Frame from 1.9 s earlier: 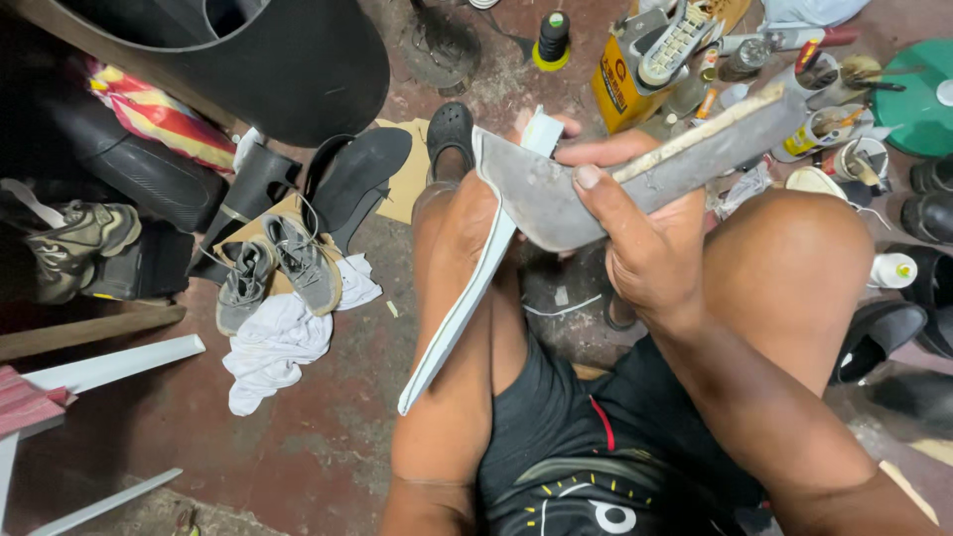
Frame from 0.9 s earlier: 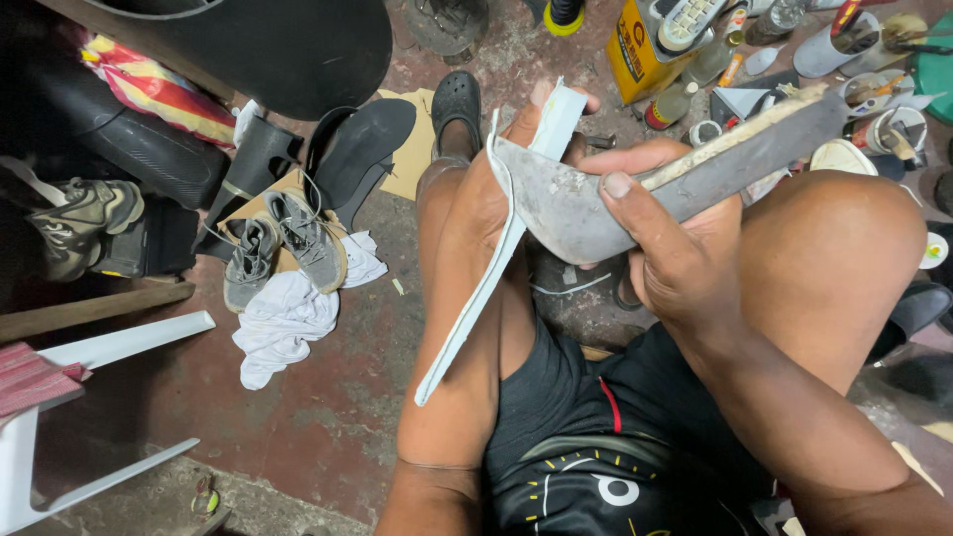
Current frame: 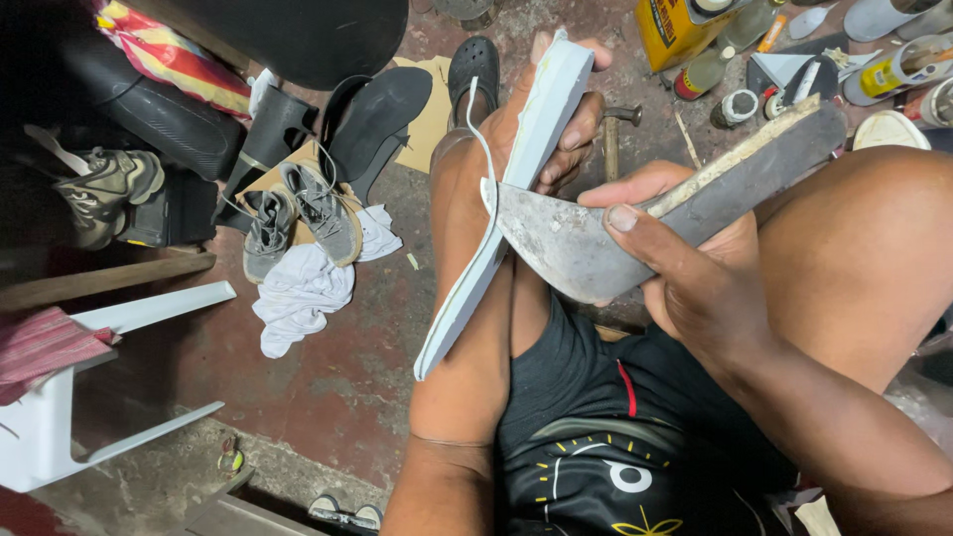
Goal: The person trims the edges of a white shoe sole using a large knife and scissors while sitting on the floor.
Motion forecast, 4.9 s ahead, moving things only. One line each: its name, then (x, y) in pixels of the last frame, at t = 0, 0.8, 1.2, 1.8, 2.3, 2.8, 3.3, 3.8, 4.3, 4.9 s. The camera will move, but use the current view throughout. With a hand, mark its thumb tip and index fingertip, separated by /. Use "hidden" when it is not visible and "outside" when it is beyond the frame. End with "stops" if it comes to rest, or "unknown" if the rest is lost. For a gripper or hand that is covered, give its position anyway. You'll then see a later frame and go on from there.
white shoe sole: (506, 208) (511, 208) (506, 215) (521, 213) (512, 208) (523, 198) (510, 200) (501, 202) (515, 202) (505, 199)
large curved knife: (663, 211) (655, 225) (686, 207) (687, 206) (664, 223) (645, 214) (639, 236) (628, 231) (621, 229) (638, 242)
left hand: (533, 47)/(605, 71) (536, 52)/(613, 74) (534, 52)/(605, 78) (541, 63)/(606, 83) (531, 64)/(592, 84) (538, 54)/(600, 74) (526, 51)/(575, 86) (527, 61)/(557, 125) (539, 60)/(566, 105) (523, 51)/(559, 101)
right hand: (620, 218)/(602, 201) (612, 238)/(593, 224) (623, 219)/(608, 201) (611, 221)/(598, 212) (607, 242)/(589, 228) (606, 222)/(580, 214) (596, 248)/(573, 236) (585, 229)/(565, 225) (580, 233)/(558, 225) (584, 265)/(565, 253)

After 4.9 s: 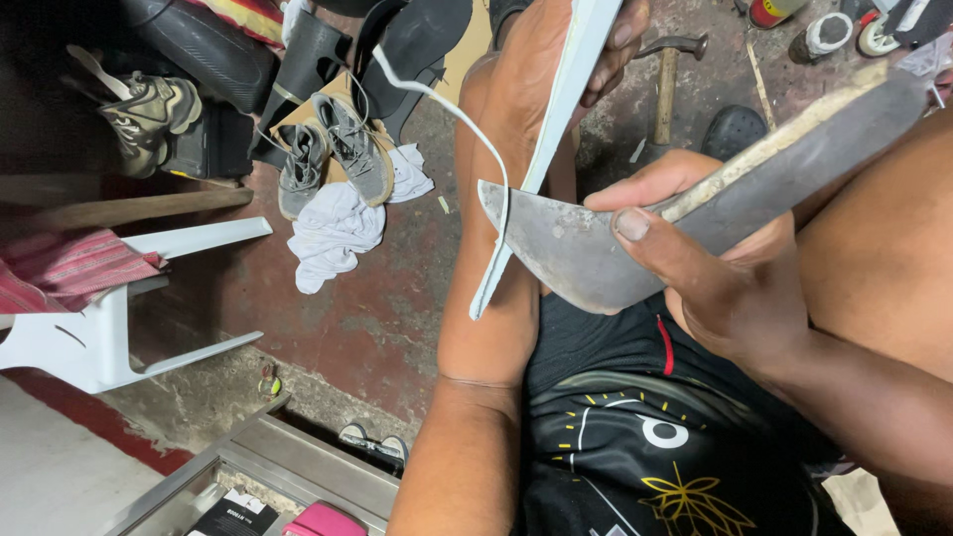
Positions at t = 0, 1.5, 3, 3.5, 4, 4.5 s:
white shoe sole: (546, 144) (529, 135) (432, 172) (483, 173) (613, 242) (625, 247)
large curved knife: (700, 205) (679, 234) (764, 169) (707, 159) (692, 76) (698, 92)
left hand: outside/(623, 26) outside/(580, 10) (309, 199)/(289, 175) (405, 253)/(377, 216) (555, 343)/(551, 282) (588, 235)/(576, 226)
right hand: (631, 229)/(610, 212) (588, 254)/(573, 243) (745, 272)/(739, 129) (739, 215)/(724, 111) (660, 142)/(703, 28) (679, 150)/(691, 36)

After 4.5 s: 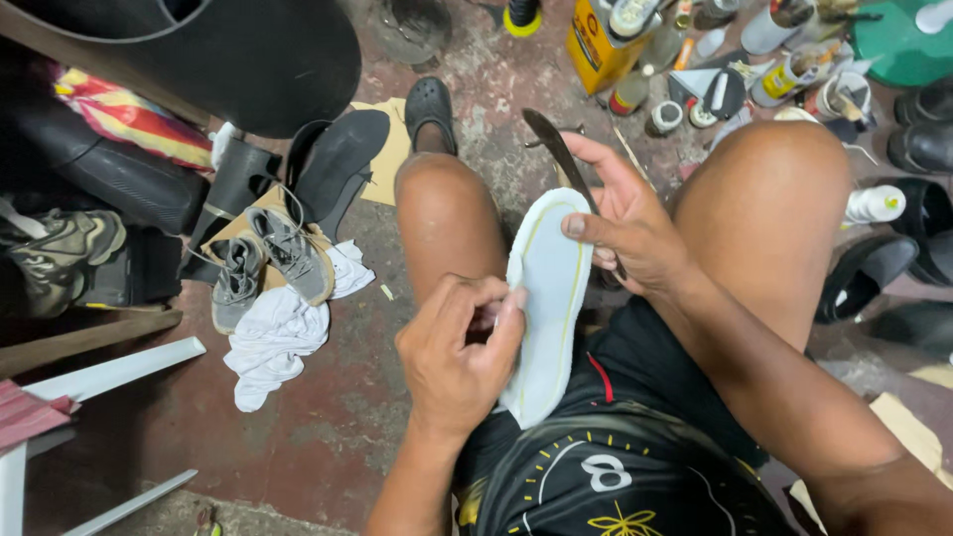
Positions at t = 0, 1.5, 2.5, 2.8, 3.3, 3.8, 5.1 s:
white shoe sole: (548, 305) (539, 236) (540, 246) (543, 246) (539, 269) (535, 266) (515, 292)
large curved knife: (573, 179) (617, 89) (573, 208) (573, 197) (578, 199) (571, 208) (562, 260)
left hand: (514, 300)/(504, 295) (504, 146)/(507, 140) (506, 156)/(510, 152) (513, 158)/(515, 155) (518, 165)/(528, 158) (520, 166)/(526, 160) (502, 206)/(504, 197)
right hand: (569, 223)/(560, 140) (617, 145)/(627, 77) (595, 215)/(572, 146) (595, 210)/(574, 140) (602, 193)/(574, 136) (605, 195)/(578, 138) (586, 222)/(552, 173)

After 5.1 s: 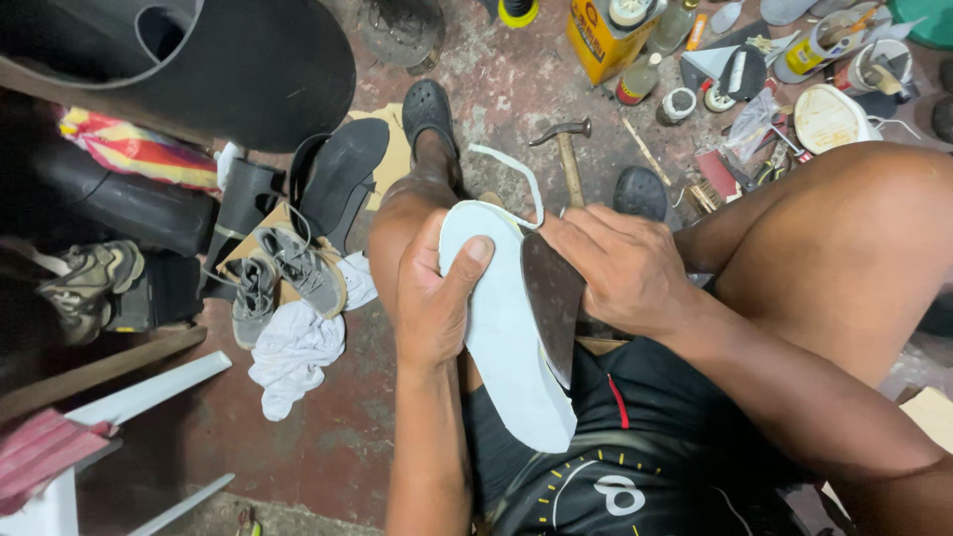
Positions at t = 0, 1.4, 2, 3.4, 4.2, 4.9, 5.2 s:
white shoe sole: (506, 328) (492, 346) (498, 350) (501, 357) (502, 358) (488, 349) (502, 351)
large curved knife: (554, 290) (535, 309) (524, 289) (535, 312) (544, 325) (624, 248) (625, 277)
left hand: (487, 241)/(491, 227) (462, 261)/(473, 247) (466, 272)/(476, 256) (473, 286)/(481, 273) (479, 292)/(483, 279) (467, 294)/(460, 280) (466, 302)/(468, 285)
right hand: (578, 247)/(538, 202) (541, 274)/(513, 239) (533, 256)/(513, 224) (538, 268)/(514, 239) (547, 281)/(513, 249) (554, 292)/(532, 283) (544, 314)/(536, 296)

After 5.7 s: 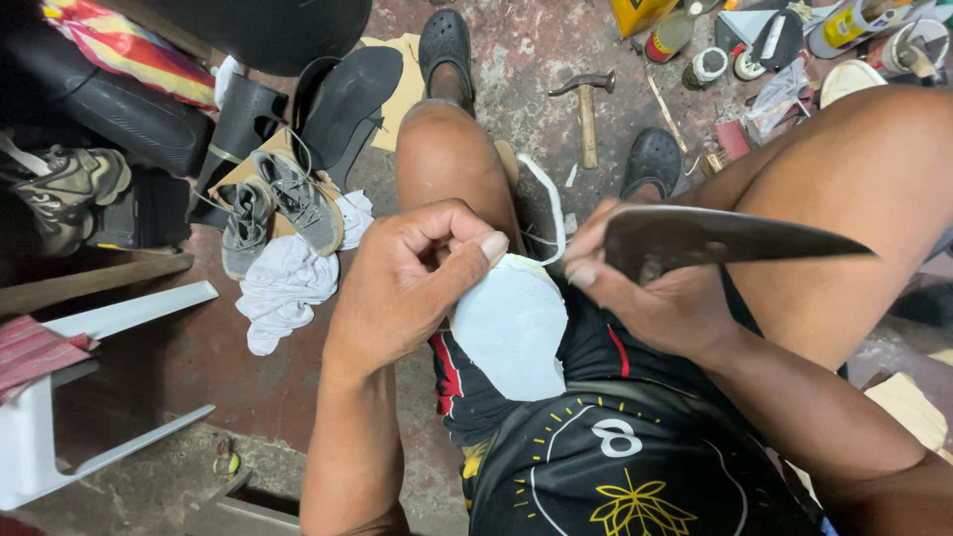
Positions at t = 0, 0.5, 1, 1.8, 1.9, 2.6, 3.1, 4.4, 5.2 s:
white shoe sole: (511, 325) (527, 315) (501, 302) (502, 241) (508, 238) (581, 206) (582, 198) (498, 162) (518, 175)
large curved knife: (707, 238) (665, 157) outside (757, 155) (757, 145) (723, 133) stops
large metal scissors: hidden hidden hidden hidden hidden (771, 188) (818, 185) (576, 135) (588, 141)
left hand: (497, 246)/(492, 264) (518, 262)/(511, 229) (478, 210)/(481, 179) (463, 145)/(458, 127) (471, 146)/(465, 130) (555, 128)/(557, 134) (554, 119)/(559, 121) (449, 55)/(467, 50) (483, 78)/(490, 68)
right hand: (574, 271)/(571, 256) (565, 236)/(567, 250) (880, 189)/(855, 205) (714, 188)/(751, 176) (716, 176)/(750, 166) (761, 190)/(768, 192) (841, 236)/(813, 236) (580, 226)/(639, 216) (587, 230)/(651, 212)

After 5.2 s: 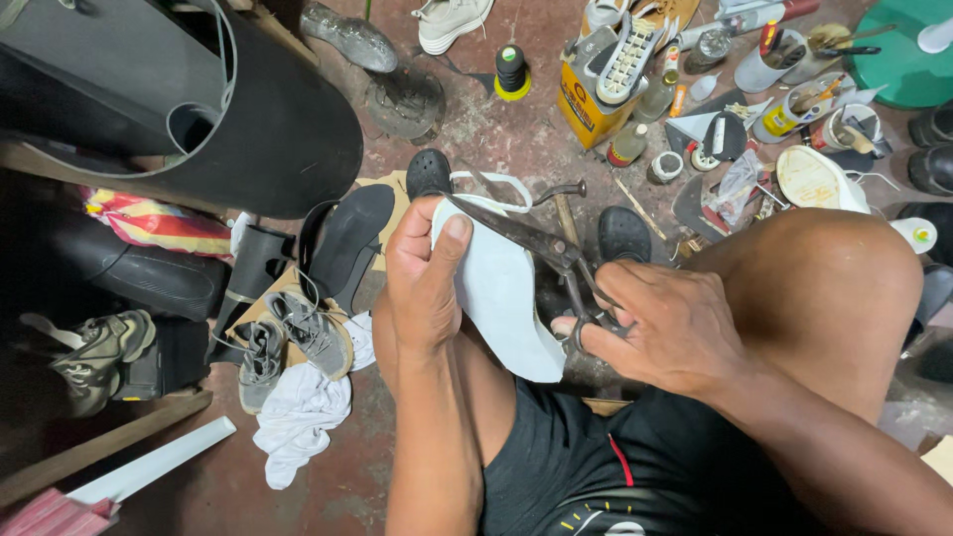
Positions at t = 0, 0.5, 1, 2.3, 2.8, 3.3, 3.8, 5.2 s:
white shoe sole: (499, 290) (508, 300) (503, 302) (525, 331) (527, 341) (534, 353) (494, 363) (426, 347)
large metal scissors: (554, 253) (559, 251) (564, 248) (596, 296) (615, 307) (623, 319) (699, 238) (606, 227)
left hand: (458, 222)/(463, 210) (476, 229)/(477, 221) (481, 229)/(484, 225) (530, 296)/(524, 273) (539, 315)/(535, 283) (555, 325)/(550, 296) (524, 342)/(521, 312) (474, 353)/(477, 313)
right hand: (567, 327)/(619, 306) (570, 326)/(622, 299) (592, 326)/(637, 308) (618, 374)/(673, 328) (642, 387)/(699, 351) (646, 401)/(707, 373) (702, 397)/(714, 382) (661, 346)/(623, 322)

